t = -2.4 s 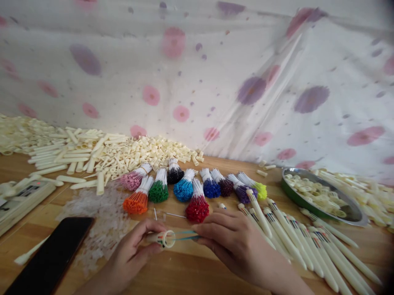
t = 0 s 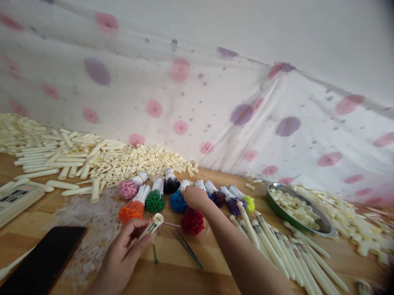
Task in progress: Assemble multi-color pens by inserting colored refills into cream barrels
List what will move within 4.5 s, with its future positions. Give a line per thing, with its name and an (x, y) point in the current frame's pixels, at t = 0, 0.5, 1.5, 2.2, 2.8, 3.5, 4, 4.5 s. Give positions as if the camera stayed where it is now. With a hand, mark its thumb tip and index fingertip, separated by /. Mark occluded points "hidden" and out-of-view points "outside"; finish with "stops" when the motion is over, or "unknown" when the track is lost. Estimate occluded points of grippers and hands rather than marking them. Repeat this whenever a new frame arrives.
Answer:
cream pen barrel top with colored sliders: (152, 226) (154, 228) (161, 234) (166, 245) (167, 252) (170, 253) (168, 251) (170, 254)
white refill with light blue tip: hidden hidden (195, 229) (187, 240) (187, 251) (194, 252) (191, 249) (187, 251)
left hand: (149, 233)/(149, 228) (153, 234)/(151, 229) (148, 238)/(161, 225) (153, 244)/(169, 235) (155, 246)/(170, 242) (155, 251)/(171, 244) (156, 249)/(171, 241) (158, 251)/(172, 244)
right hand: (180, 196)/(182, 191) (175, 206)/(175, 205) (217, 226)/(212, 233) (205, 237)/(204, 249) (210, 244)/(203, 259) (214, 252)/(212, 265) (213, 248)/(209, 259) (207, 249)/(204, 265)

